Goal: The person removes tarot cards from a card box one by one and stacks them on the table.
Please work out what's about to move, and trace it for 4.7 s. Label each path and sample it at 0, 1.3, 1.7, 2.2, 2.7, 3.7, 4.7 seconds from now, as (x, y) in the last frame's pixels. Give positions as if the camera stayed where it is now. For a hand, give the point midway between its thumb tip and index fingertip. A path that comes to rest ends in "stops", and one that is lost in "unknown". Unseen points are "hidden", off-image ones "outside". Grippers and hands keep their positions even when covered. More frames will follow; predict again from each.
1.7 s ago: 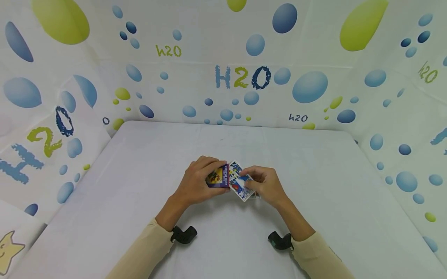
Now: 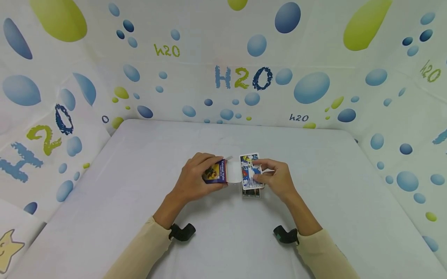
purple and yellow card box: (216, 172) (218, 176) (217, 176) (217, 175) (217, 176) (217, 177) (222, 179)
tarot card with blue and white picture: (251, 171) (255, 183) (254, 186) (255, 187) (255, 186) (254, 188) (254, 197)
left hand: (219, 173) (221, 176) (221, 176) (221, 176) (221, 176) (220, 177) (226, 179)
right hand: (247, 170) (249, 181) (248, 184) (248, 184) (247, 183) (248, 181) (242, 174)

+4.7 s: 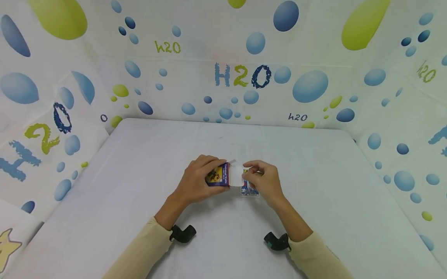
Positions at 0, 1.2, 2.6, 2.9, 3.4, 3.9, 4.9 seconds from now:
right hand: (238, 170) (229, 180) (232, 172) (232, 171) (235, 170) (238, 170) (241, 171)

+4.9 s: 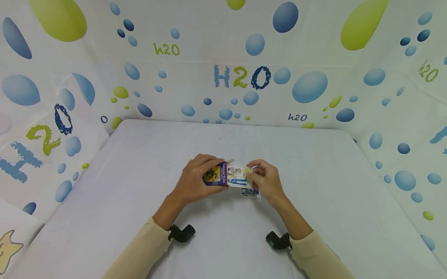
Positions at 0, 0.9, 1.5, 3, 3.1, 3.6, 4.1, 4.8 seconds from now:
white tarot card with red-winged angel and two figures: (240, 177) (243, 180) (248, 187) (248, 176) (249, 176) (249, 182) (251, 185) (250, 189)
right hand: (242, 171) (240, 175) (243, 179) (244, 178) (245, 178) (245, 180) (245, 183) (245, 187)

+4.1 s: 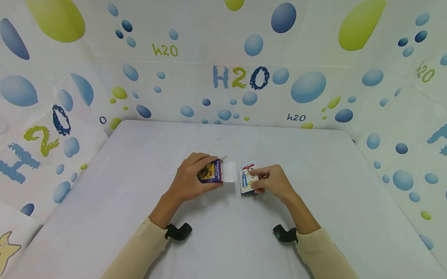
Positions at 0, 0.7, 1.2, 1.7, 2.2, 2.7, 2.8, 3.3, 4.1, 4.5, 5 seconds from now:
purple and yellow card box: (210, 171) (210, 172) (210, 172) (210, 172) (211, 172) (213, 174) (213, 174) (214, 175) (216, 177) (218, 179) (220, 180)
left hand: (215, 172) (215, 172) (215, 172) (215, 172) (216, 173) (217, 174) (218, 175) (218, 174) (221, 177) (223, 179) (225, 180)
right hand: (244, 180) (244, 184) (243, 186) (243, 186) (249, 172) (255, 162) (254, 161) (245, 165) (230, 176) (227, 179) (228, 181)

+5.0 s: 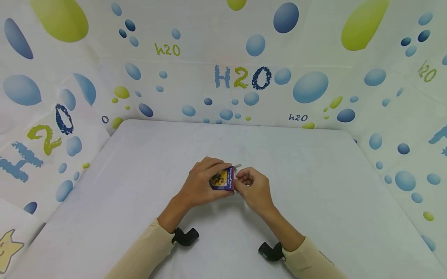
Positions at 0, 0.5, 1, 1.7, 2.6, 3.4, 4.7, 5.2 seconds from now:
purple and yellow card box: (221, 179) (220, 179) (219, 177) (216, 175) (211, 168) (208, 165) (209, 166) (210, 168)
black tarot card with yellow and red picture: (236, 179) (237, 178) (239, 177) (237, 176) (235, 171) (233, 170) (233, 168) (234, 172)
left hand: (227, 179) (226, 179) (224, 178) (222, 176) (216, 169) stops
right hand: (230, 180) (232, 175) (233, 172) (233, 172) (237, 167) (238, 167) (237, 169) (235, 172)

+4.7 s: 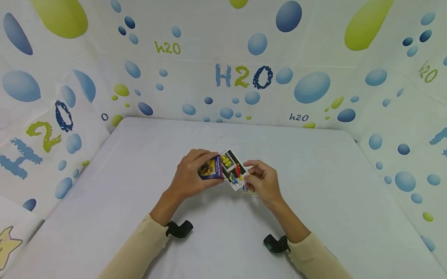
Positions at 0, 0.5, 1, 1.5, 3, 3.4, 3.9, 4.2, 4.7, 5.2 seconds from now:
black tarot card with yellow and red picture: (235, 170) (236, 174) (237, 178) (239, 178) (250, 175) (251, 179) (250, 181) stops
right hand: (238, 171) (237, 175) (236, 177) (237, 177) (250, 173) (250, 177) (249, 179) stops

